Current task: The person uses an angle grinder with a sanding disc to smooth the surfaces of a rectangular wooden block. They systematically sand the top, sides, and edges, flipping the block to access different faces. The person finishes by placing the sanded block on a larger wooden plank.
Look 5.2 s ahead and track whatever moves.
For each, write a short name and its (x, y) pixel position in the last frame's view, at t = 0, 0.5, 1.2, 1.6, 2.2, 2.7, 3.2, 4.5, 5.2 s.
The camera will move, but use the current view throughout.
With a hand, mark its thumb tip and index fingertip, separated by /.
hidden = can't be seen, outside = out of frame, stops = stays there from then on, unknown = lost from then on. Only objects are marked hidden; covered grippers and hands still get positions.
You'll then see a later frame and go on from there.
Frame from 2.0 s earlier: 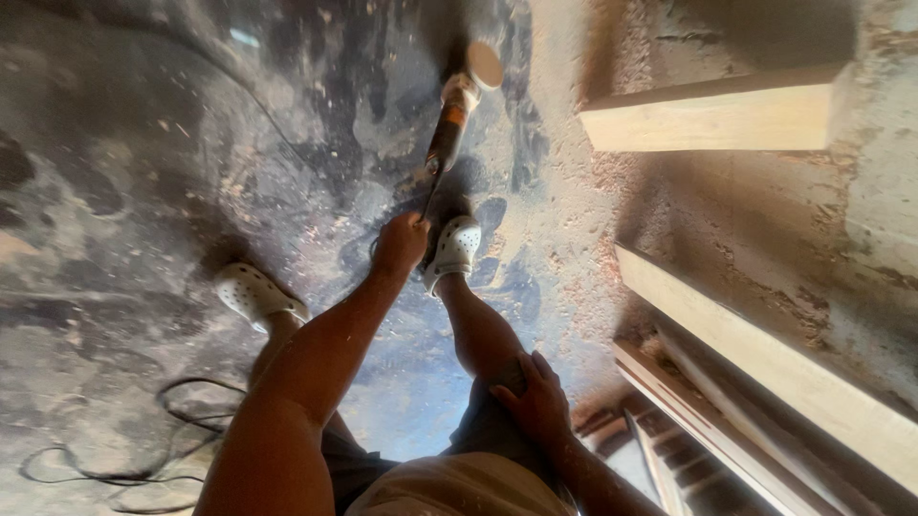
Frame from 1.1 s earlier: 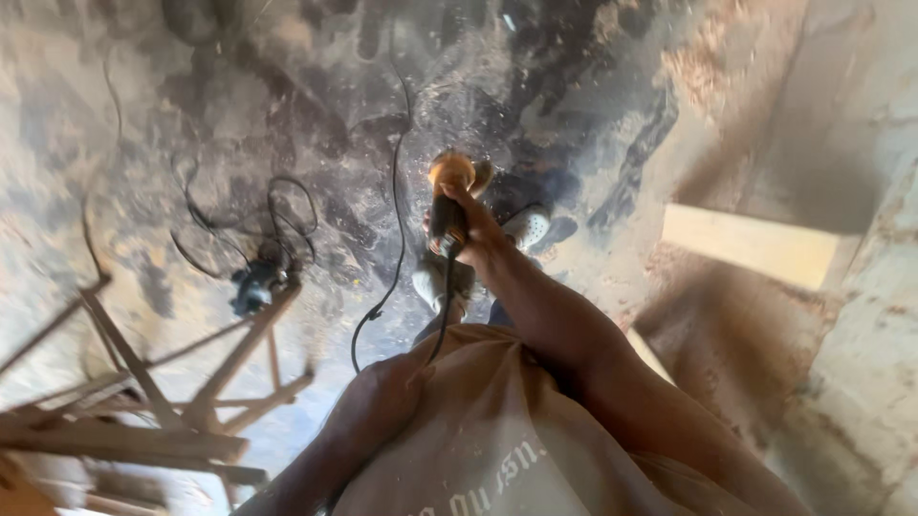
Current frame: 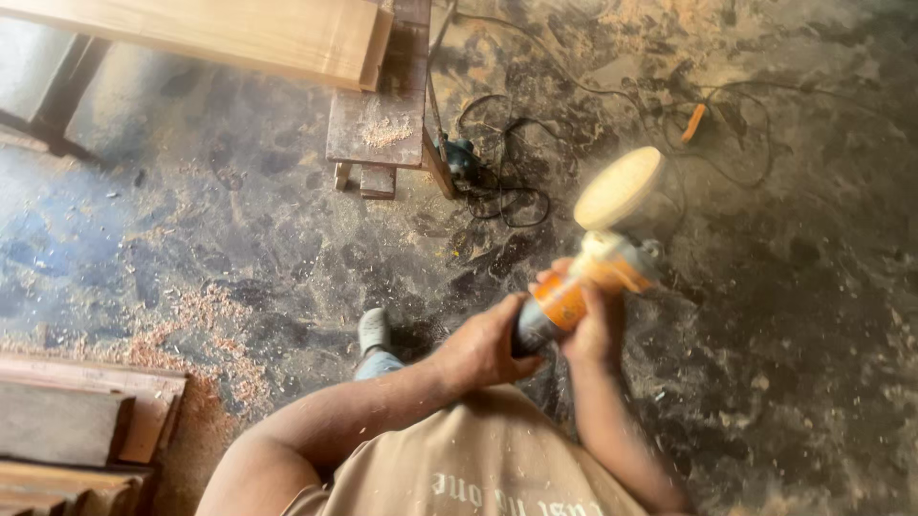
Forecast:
orange angle grinder with sanding disc: (572, 291) (494, 126) (510, 29) (558, 47) (548, 197) (540, 166) (472, 28) outside outside
left hand: (540, 368)/(529, 303) (429, 232)/(452, 169) (442, 97)/(459, 67) (451, 22)/(469, 2) outside outside outside outside (297, 6)/outside
right hand: (586, 284)/(576, 252) (529, 99)/(499, 82) (539, 1)/outside (583, 26)/(573, 29) (582, 192)/(582, 192) (565, 152)/(566, 153) (457, 17)/(478, 17) outside outside

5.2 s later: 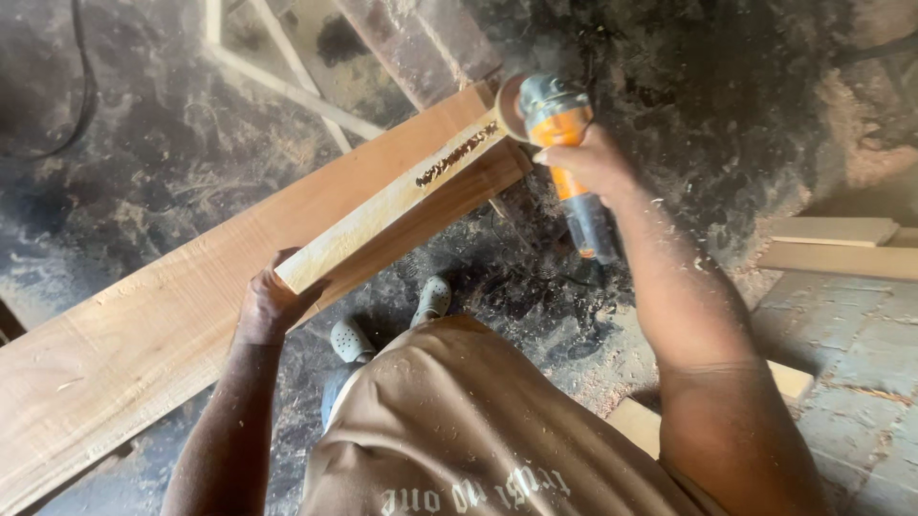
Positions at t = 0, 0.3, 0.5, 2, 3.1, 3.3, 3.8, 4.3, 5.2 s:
orange angle grinder with sanding disc: (564, 148) (551, 162) (512, 183) (580, 146) (377, 252) (448, 211) (587, 147) (493, 195) (430, 246)
rectangular wooden block with slot: (397, 205) (409, 202) (414, 188) (412, 192) (431, 179) (434, 185) (405, 207) (415, 193) (405, 185)
left hand: (329, 284)/(299, 255) (338, 277)/(309, 249) (339, 274)/(310, 246) (330, 280)/(301, 249) (343, 272)/(322, 241) (345, 275)/(314, 243) (315, 297)/(288, 269) (332, 282)/(277, 255) (331, 275)/(304, 242)
right hand: (539, 161)/(549, 141) (527, 177)/(534, 162) (496, 215)/(496, 194) (557, 146)/(571, 118) (392, 292)/(395, 248) (440, 254)/(436, 221) (563, 157)/(569, 133) (474, 233)/(477, 200) (420, 287)/(427, 244)

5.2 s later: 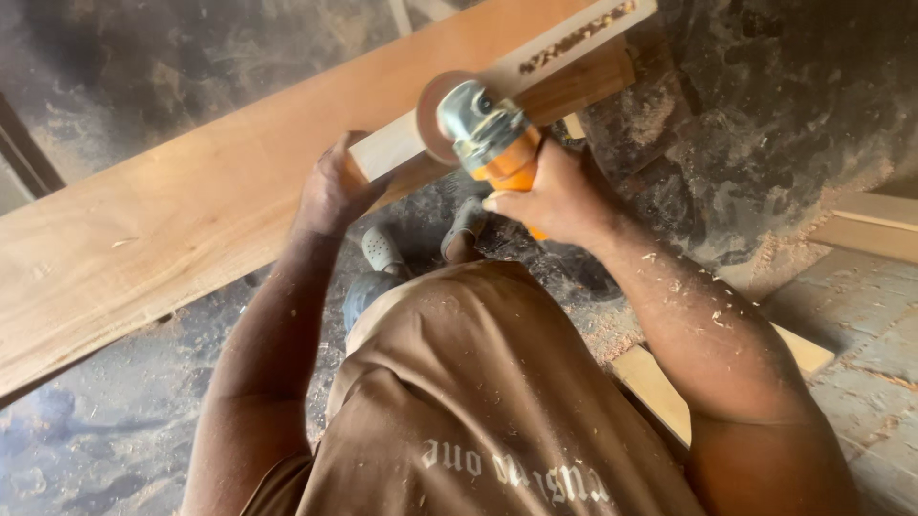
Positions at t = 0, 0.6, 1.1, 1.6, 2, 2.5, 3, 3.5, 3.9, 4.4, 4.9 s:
orange angle grinder with sanding disc: (509, 161) (691, 85) (727, 55) (673, 205) (673, 213) (625, 120) (511, 109) (607, 62) (642, 62) (591, 100) (571, 128)
rectangular wooden block with slot: (502, 83) (462, 121) (476, 114) (490, 112) (474, 130) (468, 100) (470, 105) (481, 109) (482, 109) (480, 110) (476, 117)
left hand: (388, 178)/(364, 139) (372, 201)/(348, 163) (384, 204)/(361, 167) (461, 164)/(463, 95) (438, 161)/(424, 95) (418, 196)/(371, 105) (372, 146)/(311, 121) (378, 142)/(325, 110) (373, 145)/(325, 114) (366, 146)/(319, 113) (356, 134)/(323, 103)
right hand: (492, 204)/(505, 158) (659, 107)/(666, 83) (692, 72)/(705, 52) (667, 203)/(663, 184) (660, 215)/(660, 190) (605, 124)/(608, 107) (499, 136)/(508, 114) (587, 79)/(591, 62) (616, 71)/(620, 60) (571, 124)/(575, 102) (556, 155)/(561, 132)

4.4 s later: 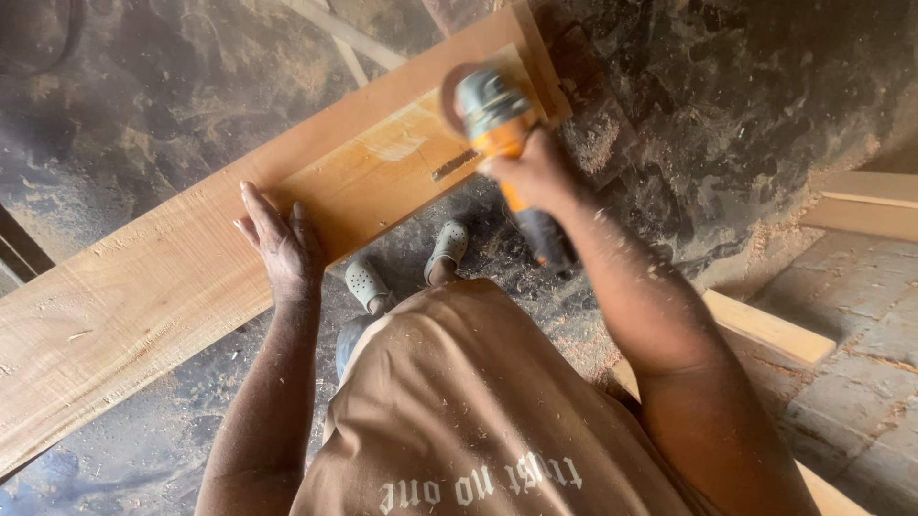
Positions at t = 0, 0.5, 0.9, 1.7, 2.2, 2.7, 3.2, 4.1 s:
orange angle grinder with sanding disc: (506, 143) (492, 172) (535, 153) (555, 152) (488, 196) (560, 165) (480, 224) (519, 158)
rectangular wooden block with slot: (409, 158) (418, 165) (422, 167) (440, 156) (449, 152) (458, 160) (472, 148) (429, 160)
left hand: (297, 209)/(244, 185) (285, 200)/(248, 174) (286, 201)/(252, 175) (287, 197)/(253, 172) (287, 191)/(256, 166) (290, 192)/(260, 168) stops
right hand: (489, 170)/(492, 145) (478, 201)/(484, 175) (513, 178)/(521, 160) (538, 168)/(550, 142) (479, 226)/(485, 204) (541, 183)/(552, 160) (467, 250)/(479, 220) (500, 186)/(509, 165)

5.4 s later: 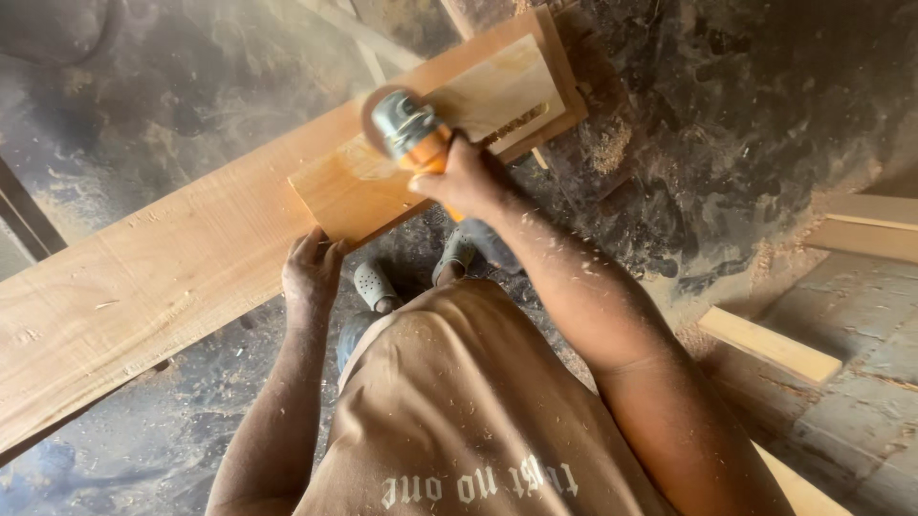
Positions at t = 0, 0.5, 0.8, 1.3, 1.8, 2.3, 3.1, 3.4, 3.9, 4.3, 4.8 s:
orange angle grinder with sanding disc: (427, 153) (578, 110) (511, 124) (441, 181) (422, 175) (403, 169) (589, 95) (542, 108) (392, 178) (361, 188) (490, 122)
rectangular wooden block with slot: (427, 142) (424, 149) (424, 151) (447, 127) (447, 127) (447, 127) (447, 127) (447, 127) (447, 127) (447, 127) (418, 140)
left hand: (342, 244)/(330, 228) (346, 246)/(329, 228) (349, 243)/(328, 227) (122, 267)/(81, 261) outside (164, 385)/(132, 381) (209, 414)/(176, 418) (215, 376)/(186, 373) (100, 284)/(75, 270) (121, 265)/(96, 249) (313, 167)/(297, 123)
right hand: (414, 189)/(430, 155) (555, 109)/(567, 100) (490, 141)/(505, 119) (417, 200)/(426, 181) (404, 199)/(407, 177) (381, 200)/(393, 173) (566, 102)/(574, 87) (524, 123)/(538, 105) (383, 205)/(410, 168) (349, 213)/(372, 177) (466, 136)/(483, 120)

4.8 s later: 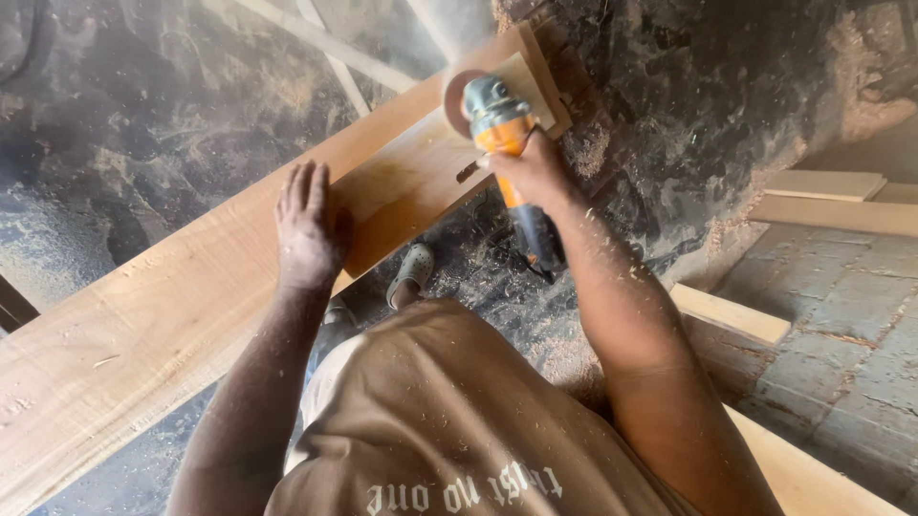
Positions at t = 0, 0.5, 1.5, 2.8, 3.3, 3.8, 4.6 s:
orange angle grinder with sanding disc: (506, 148) (543, 128) (542, 149) (457, 252) (432, 258) (541, 200) (475, 273)
rectangular wooden block with slot: (433, 168) (443, 165) (448, 157) (456, 145) stops
left hand: (336, 207)/(317, 166) (346, 198)/(334, 162) (268, 151)/(288, 151) (288, 160)/(311, 156) (284, 157)/(307, 158) (329, 192)/(308, 158) (326, 180)/(317, 154)
right hand: (487, 163)/(497, 145) (526, 136)/(536, 116) (519, 161)/(526, 143) (435, 284)/(452, 251) (420, 282)/(435, 242) (511, 213)/(524, 196) (457, 296)/(476, 259)

